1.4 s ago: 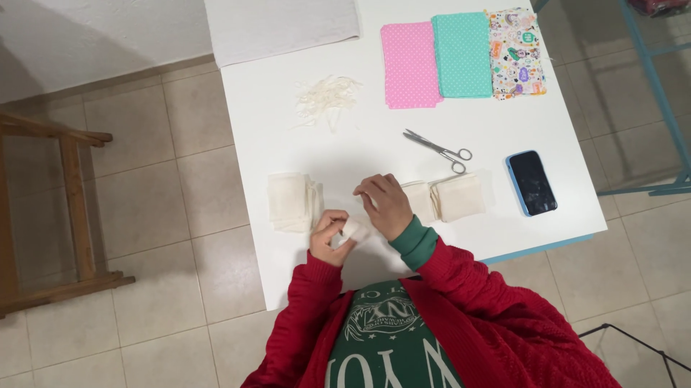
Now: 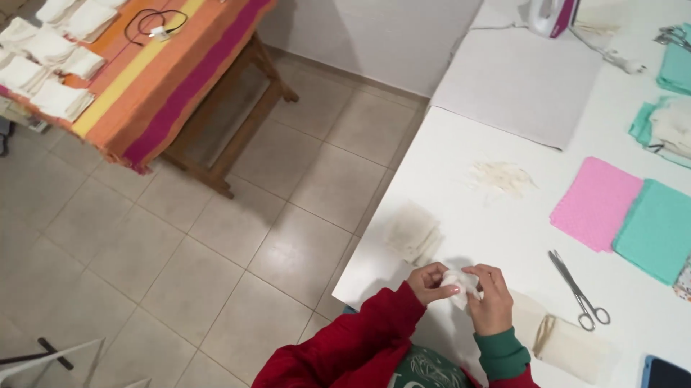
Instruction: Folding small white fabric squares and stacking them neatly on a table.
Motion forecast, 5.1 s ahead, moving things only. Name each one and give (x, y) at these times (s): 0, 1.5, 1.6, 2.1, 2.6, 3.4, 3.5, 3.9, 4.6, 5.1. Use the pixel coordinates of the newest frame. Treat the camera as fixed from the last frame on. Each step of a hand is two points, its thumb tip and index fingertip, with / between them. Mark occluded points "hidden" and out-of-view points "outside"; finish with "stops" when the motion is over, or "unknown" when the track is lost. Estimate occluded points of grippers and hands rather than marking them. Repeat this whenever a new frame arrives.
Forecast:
small white fabric square: (459, 286) (454, 296) (452, 295) (446, 323) (437, 298) (439, 295) (438, 297) (438, 291) (455, 300) (506, 319)
left hand: (453, 293)/(452, 280) (435, 276)/(435, 296) (430, 277)/(436, 293) (434, 286)/(439, 299) (437, 293)/(441, 267) (445, 294)/(445, 284) (439, 285)/(440, 282) (425, 269)/(428, 272) (439, 272)/(442, 275) (489, 310)/(489, 284)
right hand: (469, 288)/(466, 269) (468, 285)/(449, 276) (472, 283)/(451, 278) (467, 307)/(459, 320) (450, 313)/(435, 309) (453, 298)/(451, 296) (451, 299)/(453, 296) (455, 289)/(465, 285) (483, 292)/(481, 290) (536, 315)/(551, 316)

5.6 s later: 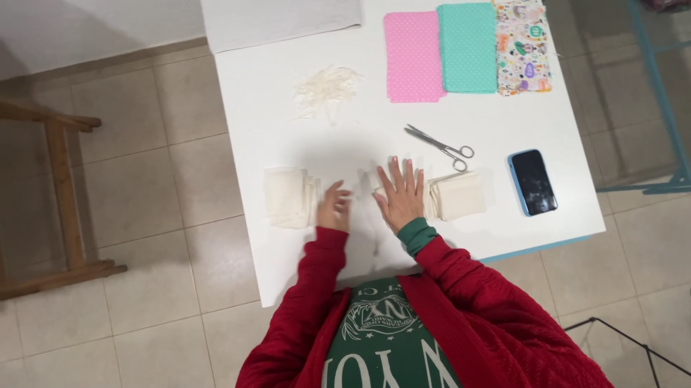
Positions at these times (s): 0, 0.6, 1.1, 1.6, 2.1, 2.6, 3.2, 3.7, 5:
small white fabric square: (284, 194) (284, 194) (284, 194) (284, 194) (279, 185) (292, 191) (330, 205) (326, 207) (334, 232)
left hand: (344, 200)/(335, 181) (293, 192)/(287, 191) (286, 190)/(284, 192) (297, 193)/(288, 193) (291, 191)/(290, 191) (293, 201)/(294, 199) (319, 214)/(311, 207) (328, 203)/(308, 187) (311, 226)/(337, 232)
right hand: (373, 194)/(377, 167) (351, 264)/(344, 236) (334, 294)/(325, 281) (340, 294)/(334, 283) (340, 293)/(336, 282) (329, 228)/(330, 209) (334, 201)/(337, 193) (326, 226)/(318, 228) (344, 222)/(337, 209)

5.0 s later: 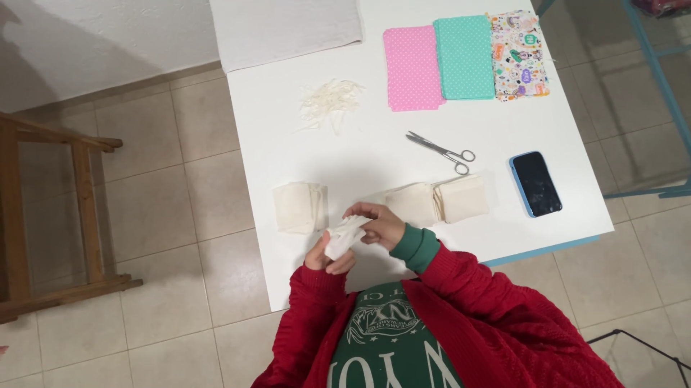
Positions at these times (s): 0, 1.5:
right hand: (354, 225)/(348, 214) (373, 211)/(365, 226)

